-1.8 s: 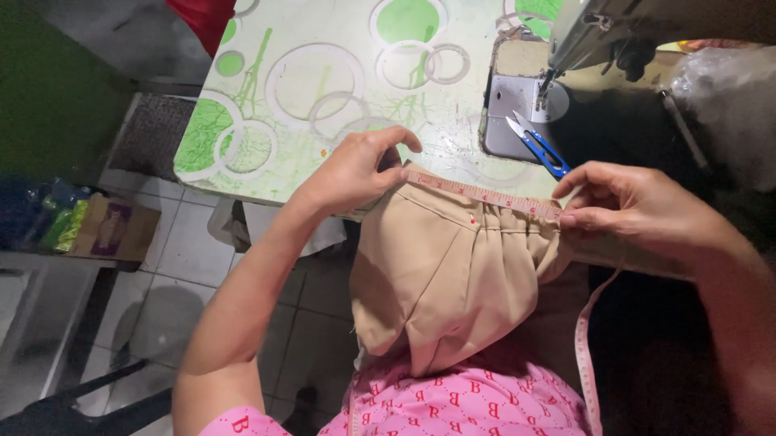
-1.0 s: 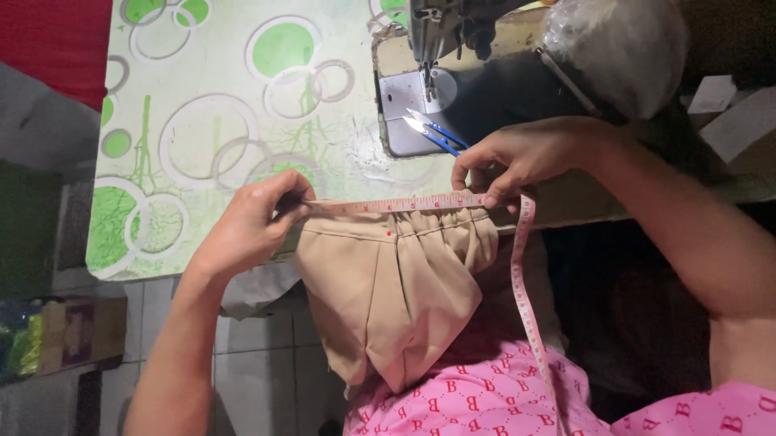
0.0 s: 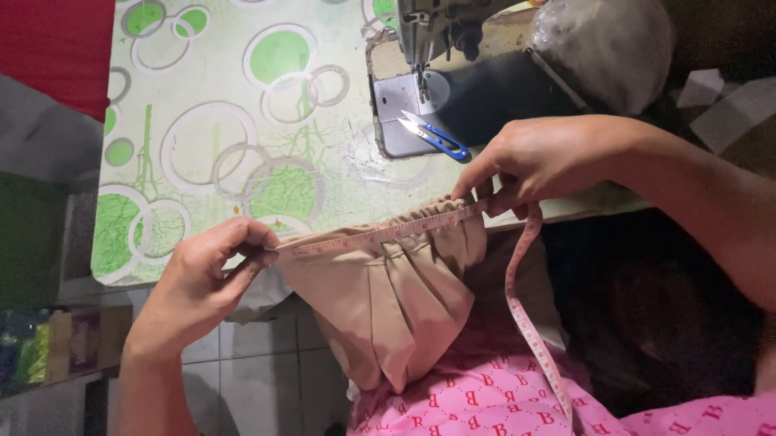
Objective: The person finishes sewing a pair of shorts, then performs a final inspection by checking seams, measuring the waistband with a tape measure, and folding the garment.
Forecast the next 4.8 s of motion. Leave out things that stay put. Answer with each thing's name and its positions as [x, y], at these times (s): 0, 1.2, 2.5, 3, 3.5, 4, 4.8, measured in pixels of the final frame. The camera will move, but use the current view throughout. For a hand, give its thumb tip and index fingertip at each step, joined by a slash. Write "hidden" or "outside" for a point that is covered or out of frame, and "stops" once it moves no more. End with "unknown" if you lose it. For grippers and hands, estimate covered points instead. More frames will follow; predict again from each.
beige shorts: [386, 288] [391, 308] [379, 315] [375, 304] [371, 297] [364, 308] [343, 377]
pink tape measure: [430, 223] [434, 240] [422, 239] [407, 233] [408, 223] hidden hidden
left hand: [268, 256]/[275, 253] [285, 281]/[271, 251] [287, 266]/[266, 253] [268, 273]/[244, 263] [273, 263]/[254, 247] [283, 254]/[280, 245] [272, 327]/[291, 321]
right hand: [485, 220]/[462, 223] [522, 206]/[498, 199] [494, 229]/[477, 237] [473, 216]/[459, 220] [470, 210]/[440, 206] [543, 277]/[509, 245] [369, 321]/[350, 296]

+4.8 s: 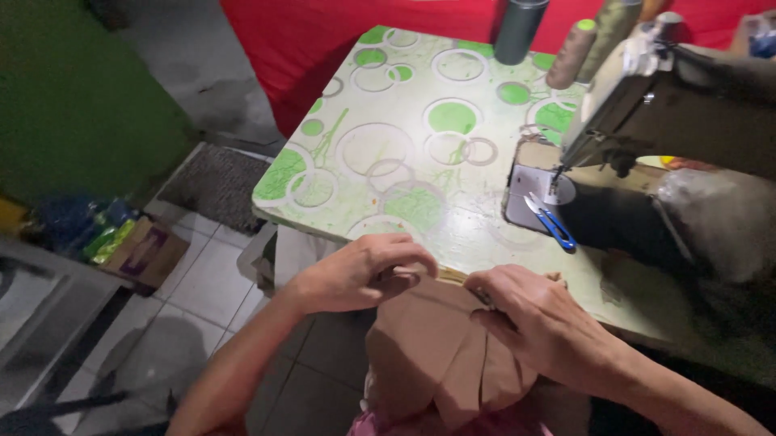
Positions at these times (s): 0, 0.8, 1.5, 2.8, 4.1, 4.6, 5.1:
beige shorts: [443, 345] [465, 338] [484, 354] [464, 312] [460, 350] [461, 315] [466, 323]
left hand: [415, 278]/[433, 280] [413, 301]/[470, 255] [459, 324]/[447, 320] [402, 274]/[406, 249] [372, 302]/[374, 324] [361, 283]/[399, 293] [466, 250]/[518, 241]
right hand: [476, 317]/[470, 291] [535, 281]/[511, 277] [567, 316]/[539, 318] [559, 325]/[548, 311] [559, 395]/[518, 387] [576, 254]/[537, 265] [560, 318]/[550, 238]

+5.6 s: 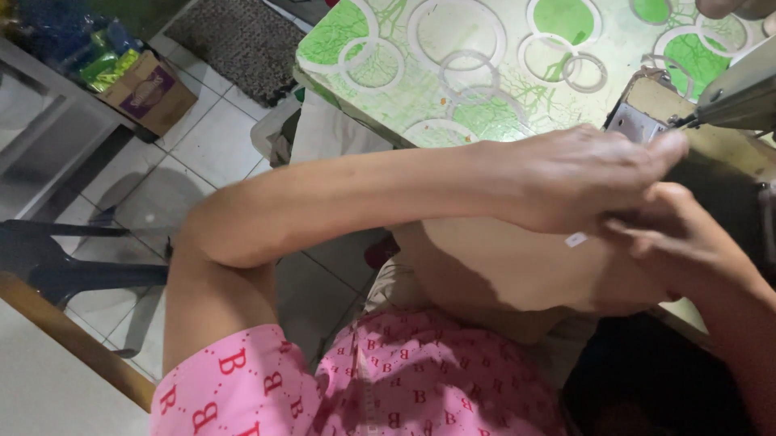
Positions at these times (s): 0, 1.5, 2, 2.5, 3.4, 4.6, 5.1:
beige shorts: [533, 264] [595, 291] [599, 290] [592, 295] [586, 295] [572, 249] [519, 198]
left hand: [666, 182]/[650, 169] [510, 271]/[525, 244] [511, 259]/[491, 287] [525, 266]/[507, 297] [526, 261]/[531, 265] [441, 215]/[445, 187] [397, 109]/[371, 85]
right hand: [595, 226]/[571, 206] [726, 332]/[731, 300] [700, 315]/[711, 287] [681, 317]/[695, 300] [680, 319]/[697, 306] [734, 273]/[732, 234] [642, 105]/[645, 102]

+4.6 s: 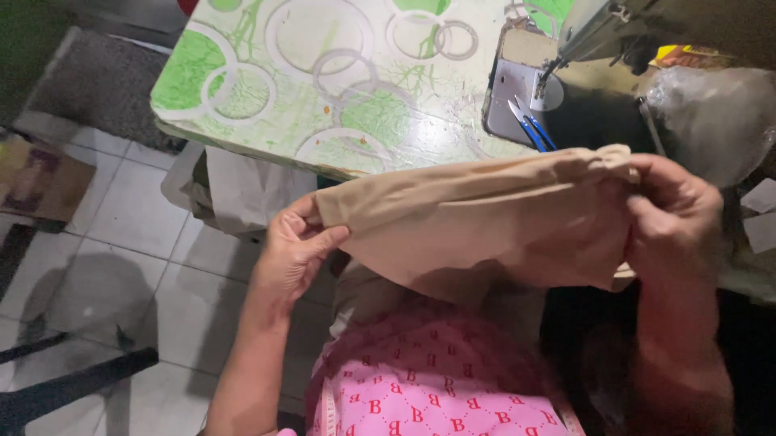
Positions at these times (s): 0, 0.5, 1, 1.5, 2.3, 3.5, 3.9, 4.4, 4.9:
beige shorts: [479, 224] [417, 190] [432, 192] [383, 166] [387, 177] [407, 163] [417, 182] [437, 211] [447, 212]
left hand: [349, 231]/[346, 200] [266, 138]/[228, 122] [470, 88]/[467, 53] [374, 14]/[356, 23] [405, 48]/[395, 32] [381, 41]/[377, 16] [355, 85]/[368, 74] [357, 156]/[358, 131] [342, 162]/[339, 131]
right hand: [621, 201]/[608, 166] [496, 67]/[498, 63] [469, 73]/[468, 55] [505, 139]/[491, 135] [473, 100]/[471, 80] [495, 129]/[501, 110] [515, 154]/[520, 157] [552, 189]/[543, 201] [562, 170]/[582, 168]

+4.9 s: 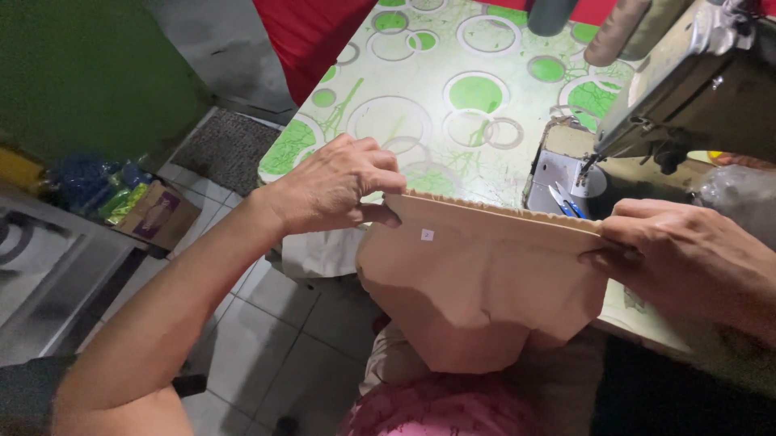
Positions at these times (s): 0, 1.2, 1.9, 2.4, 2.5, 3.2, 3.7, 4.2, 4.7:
beige shorts: [479, 281] [452, 207] [440, 145] [439, 144] [438, 144] [442, 142] [445, 149] [445, 148] [438, 151]
left hand: [393, 229]/[394, 205] [361, 119]/[351, 110] [397, 222]/[388, 215] [403, 225]/[406, 202] [399, 209]/[400, 203] [370, 205]/[372, 207] [381, 213]/[379, 210] [394, 217]/[390, 212] [381, 259]/[375, 214]
right hand: [592, 256]/[614, 257] [578, 154]/[621, 146] [530, 248]/[525, 246] [492, 223]/[487, 205] [490, 212]/[491, 209] [527, 202]/[526, 198] [525, 215]/[521, 213] [492, 218]/[492, 222] [503, 252]/[496, 223]

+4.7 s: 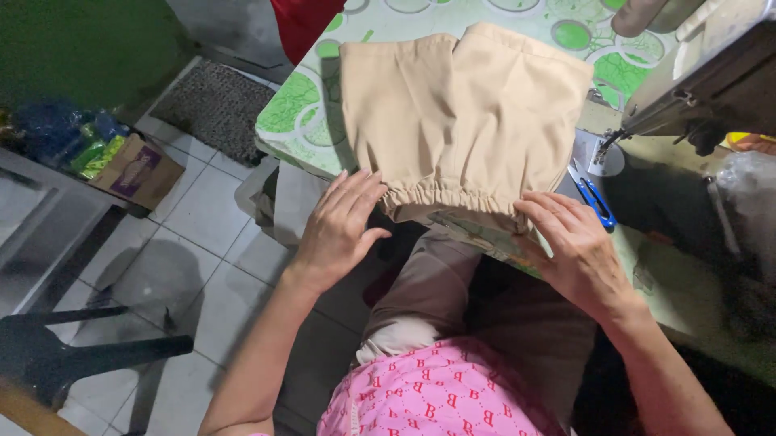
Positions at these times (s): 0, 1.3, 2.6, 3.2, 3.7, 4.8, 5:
beige shorts: [458, 121] [464, 117] [467, 120] [467, 122] [469, 123] [473, 132] [464, 116]
left hand: [387, 234]/[385, 187] [400, 201]/[396, 179] [420, 212]/[408, 186] [384, 193]/[392, 186] [385, 196]/[391, 188] [397, 144]/[386, 123] [376, 116]/[369, 92]
right hand: [517, 234]/[514, 204] [516, 217]/[517, 194] [573, 217]/[569, 197] [558, 229]/[525, 208] [540, 228]/[524, 202] [500, 244]/[498, 207] [529, 210]/[533, 180]

